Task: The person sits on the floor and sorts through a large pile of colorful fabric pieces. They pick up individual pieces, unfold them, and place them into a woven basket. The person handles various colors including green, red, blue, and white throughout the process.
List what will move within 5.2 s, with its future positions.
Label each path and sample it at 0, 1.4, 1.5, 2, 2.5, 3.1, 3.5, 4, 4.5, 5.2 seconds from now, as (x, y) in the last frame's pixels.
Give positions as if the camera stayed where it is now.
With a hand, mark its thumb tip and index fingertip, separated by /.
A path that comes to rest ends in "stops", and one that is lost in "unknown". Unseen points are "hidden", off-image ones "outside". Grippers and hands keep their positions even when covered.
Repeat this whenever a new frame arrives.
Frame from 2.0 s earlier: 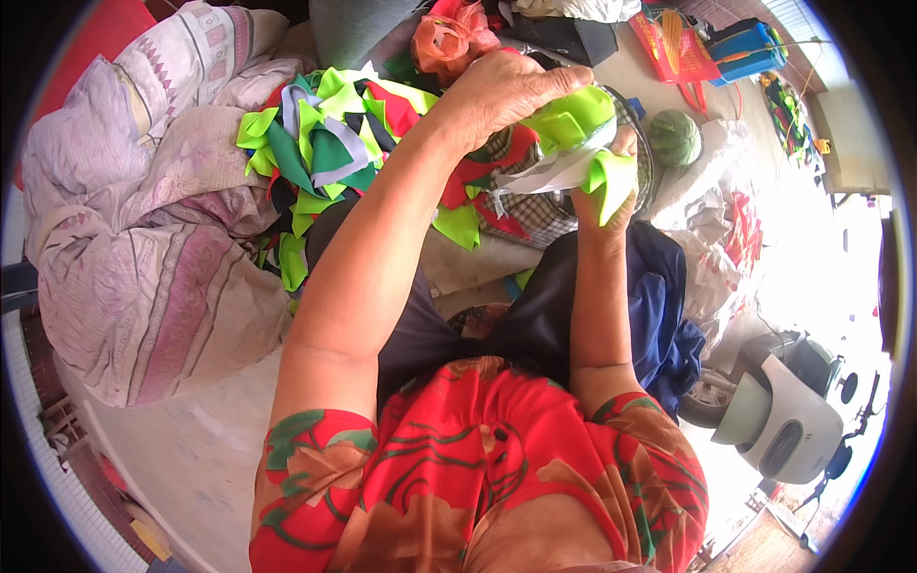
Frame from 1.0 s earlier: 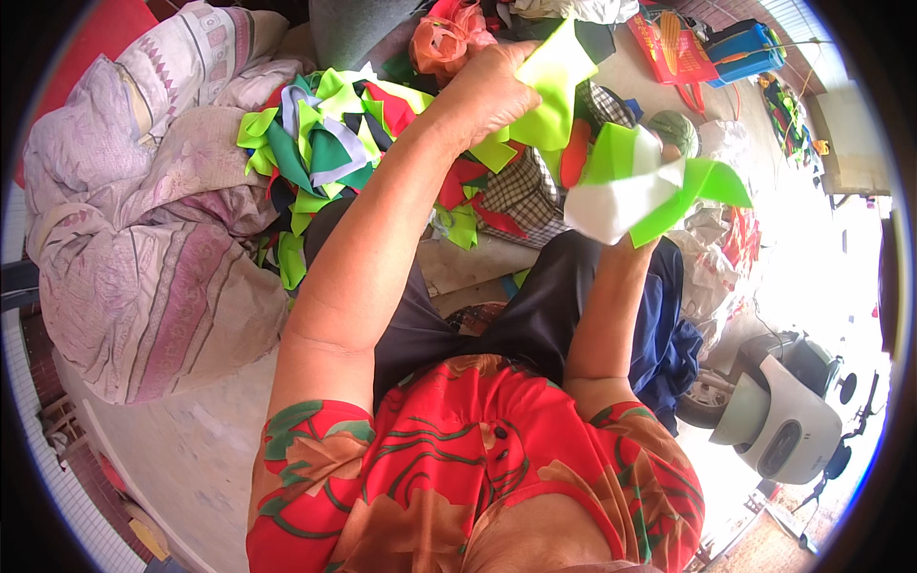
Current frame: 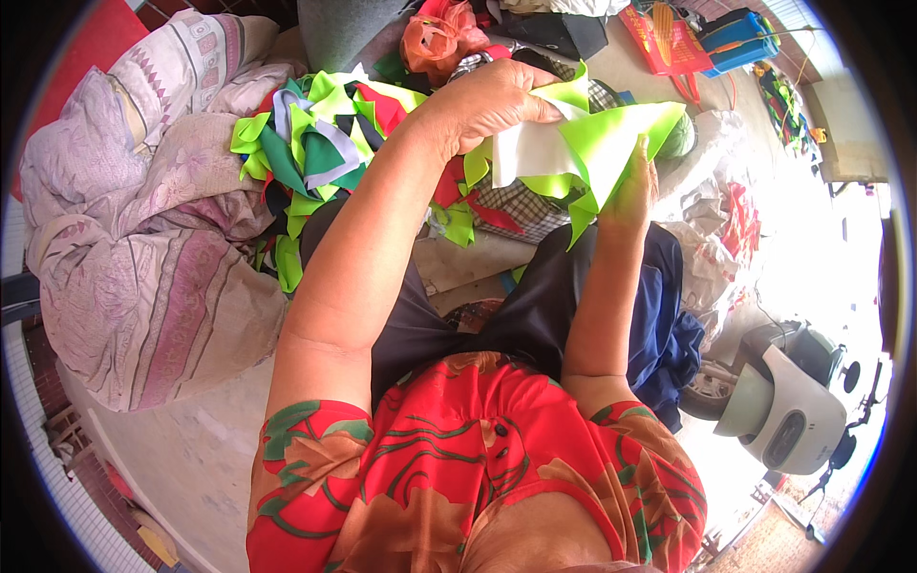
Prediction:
lime green and white fabric scraps: (587, 146) (611, 134) (597, 134) hidden hidden hidden hidden hidden hidden hidden
dark green, grey, lime and black fabric scraps: (324, 155) (324, 155) (324, 155) (324, 155) (310, 162) (532, 61) (568, 98) (592, 105) (554, 95) (574, 112)
left hand: (566, 116)/(576, 107) (486, 5)/(491, 18) outside/(475, 8) (573, 80)/(565, 84) (567, 87)/(563, 93) (510, 27)/(503, 21) (561, 73)/(568, 81) (559, 46)/(571, 60) (568, 69)/(567, 66) (580, 96)/(577, 71)
right hand: (645, 137)/(624, 121) (638, 119)/(641, 115) (615, 120)/(627, 111) (408, 176)/(420, 132) (344, 164)/(349, 144) (536, 92)/(552, 70) (581, 123)/(602, 104) (630, 120)/(639, 100) (575, 103)/(596, 86) (622, 108)/(608, 83)

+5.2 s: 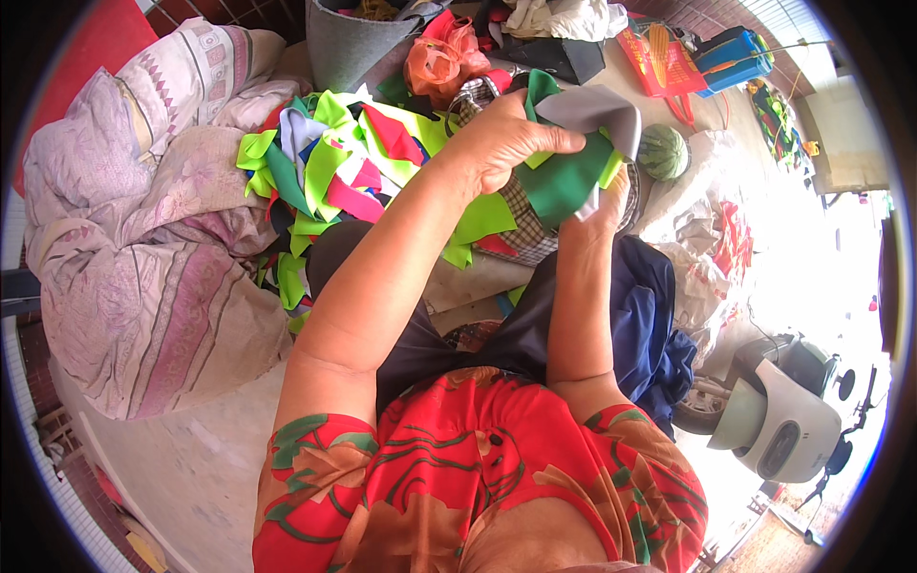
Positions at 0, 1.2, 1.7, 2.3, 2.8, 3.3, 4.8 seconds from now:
dark green, grey, lime and black fabric scraps: (576, 148) (558, 133) (560, 131) (568, 158) (558, 153) (552, 157) hidden
left hand: (580, 130)/(579, 104) (571, 101)/(569, 76) (552, 88)/(555, 69) (580, 104)/(574, 93) (574, 97)/(571, 90) (571, 97)/(569, 98) (519, 52)/(517, 59)
right hand: (619, 138)/(606, 113) (597, 154)/(604, 143) (671, 164)/(673, 148) (622, 155)/(631, 155) (583, 155)/(597, 151) (573, 155)/(589, 147) (557, 163)/(569, 148)

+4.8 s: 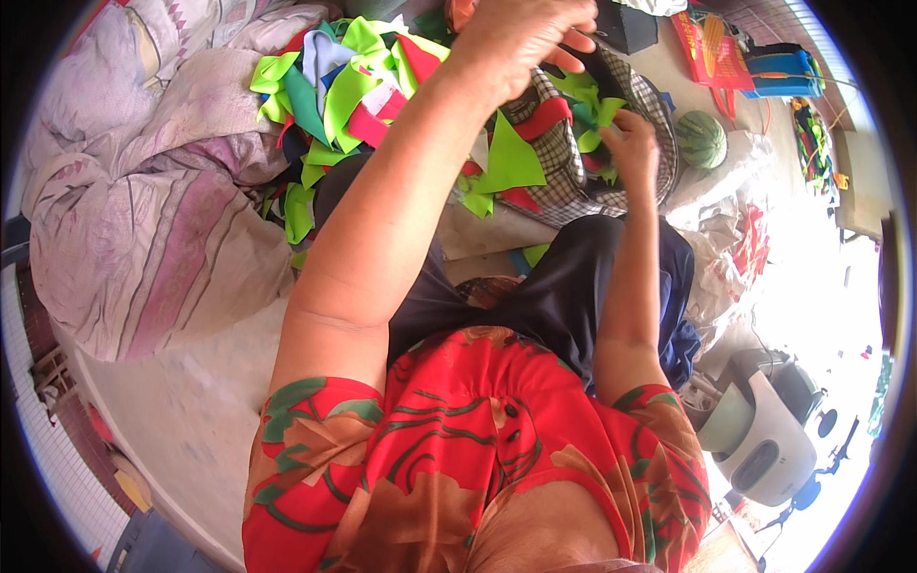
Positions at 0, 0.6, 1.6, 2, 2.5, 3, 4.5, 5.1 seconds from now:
white, pink and lime fabric scraps: (371, 122) (371, 122) (460, 57) (669, 136) (647, 144) (645, 131) (723, 129) hidden
left hand: (600, 2)/(594, 10) (653, 105)/(644, 107) outside (669, 118)/(653, 61) (659, 117)/(650, 109) (632, 60)/(632, 66) (609, 20)/(603, 22) outside
right hand: (602, 128)/(616, 115) (486, 143)/(495, 130) (576, 55)/(559, 29) (663, 113)/(657, 74) (714, 133)/(682, 91) (726, 157)/(716, 132) (787, 141)/(798, 141) (548, 122)/(548, 115)

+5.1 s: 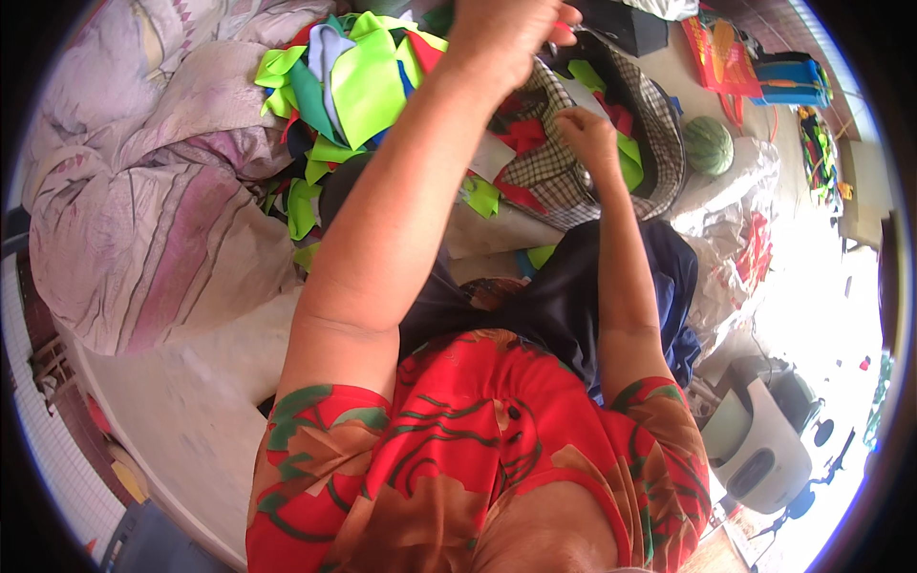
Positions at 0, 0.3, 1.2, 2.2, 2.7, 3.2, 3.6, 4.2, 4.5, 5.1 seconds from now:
lime, grey, red and blue fabric scraps: (426, 60) (426, 60) (466, 82) (659, 108) (674, 114) (673, 122) (686, 138) (695, 147) (697, 142) (705, 150)
left hand: outside (652, 94)/(648, 98) (646, 70)/(639, 74) (639, 71)/(647, 64) (635, 52)/(648, 56) (649, 66)/(660, 68) (641, 56)/(655, 67) (645, 49)/(651, 53) (657, 59)/(662, 55) (650, 80)/(662, 61)
right hand: (556, 124)/(557, 117) (482, 119)/(498, 89) (512, 65)/(501, 56) (718, 140)/(717, 103) (703, 143)/(729, 147) (698, 120)/(694, 109) (741, 157)/(723, 115) (723, 184)/(739, 121) (701, 160)/(711, 143) (744, 205)/(755, 169)

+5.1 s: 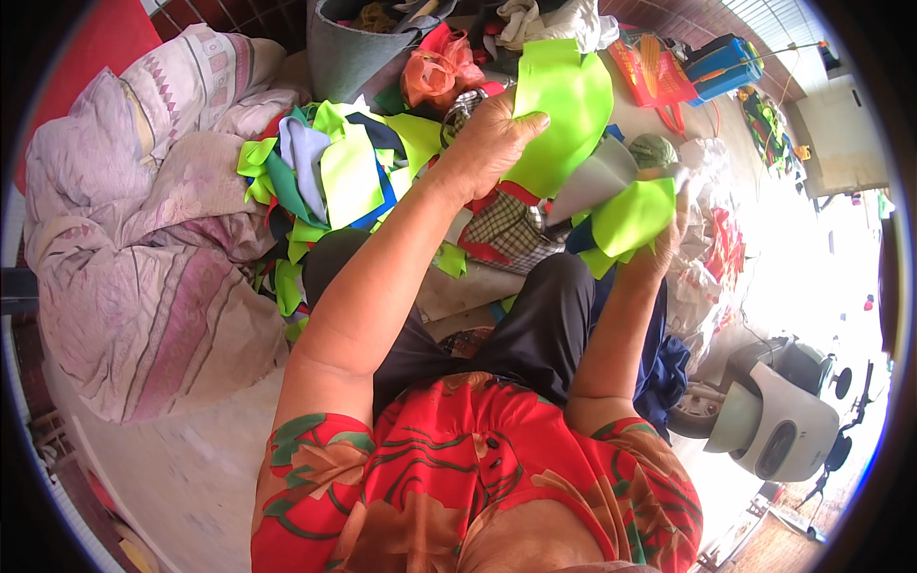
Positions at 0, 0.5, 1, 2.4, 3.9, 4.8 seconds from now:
lime, grey, red and blue fabric scraps: (590, 160) (571, 173) (584, 179) hidden hidden hidden
lavender, lime and dark green fabric pieces: (305, 163) (305, 163) (305, 163) (305, 163) (345, 149) (598, 193)
left hand: (552, 118)/(562, 98) (541, 141)/(573, 135) (567, 146)/(582, 124) (548, 116)/(555, 118) (524, 92)/(538, 96) (572, 219)/(593, 125)
right hand: (666, 198)/(673, 163) (581, 165)/(602, 137) (605, 172)/(624, 146) (453, 175)/(454, 163) (384, 140)/(386, 127) (633, 171)/(605, 143)

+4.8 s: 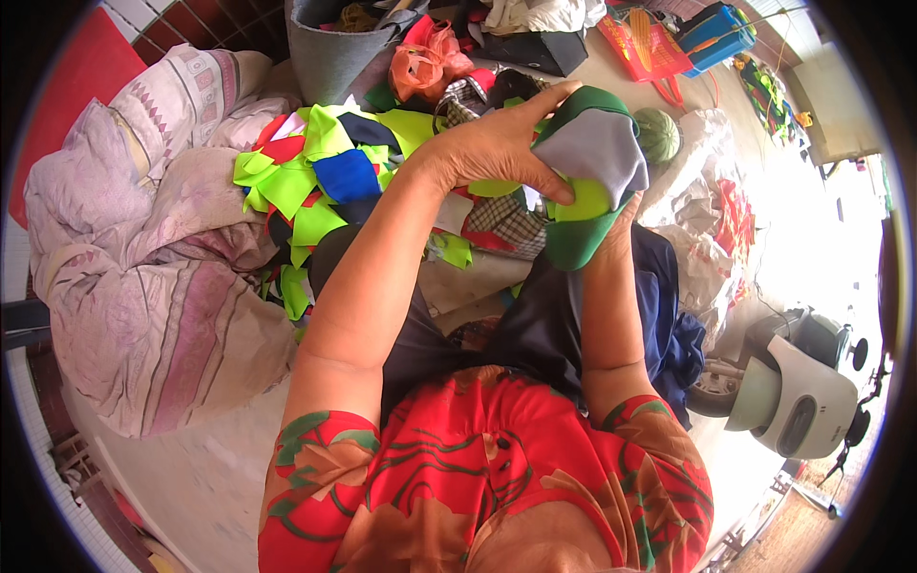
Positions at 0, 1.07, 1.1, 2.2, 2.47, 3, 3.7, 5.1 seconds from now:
lavender, lime and dark green fabric pieces: (587, 169) (539, 141) (537, 143) (533, 126) (508, 130) (511, 129) (541, 175) (500, 171)
left hand: (564, 198)/(579, 100) (508, 84)/(523, 91) (506, 81)/(522, 90) (444, 52)/(456, 50) (416, 35)/(438, 29) (432, 47)/(442, 36) (533, 127)/(552, 111) (490, 77)/(499, 93)
right hand: (627, 144)/(594, 117) (597, 151)/(605, 122) (599, 149)/(607, 123) (624, 151)/(608, 144) (633, 160)/(617, 139) (616, 154)/(586, 132) (585, 148)/(545, 124) (589, 164)/(552, 131)

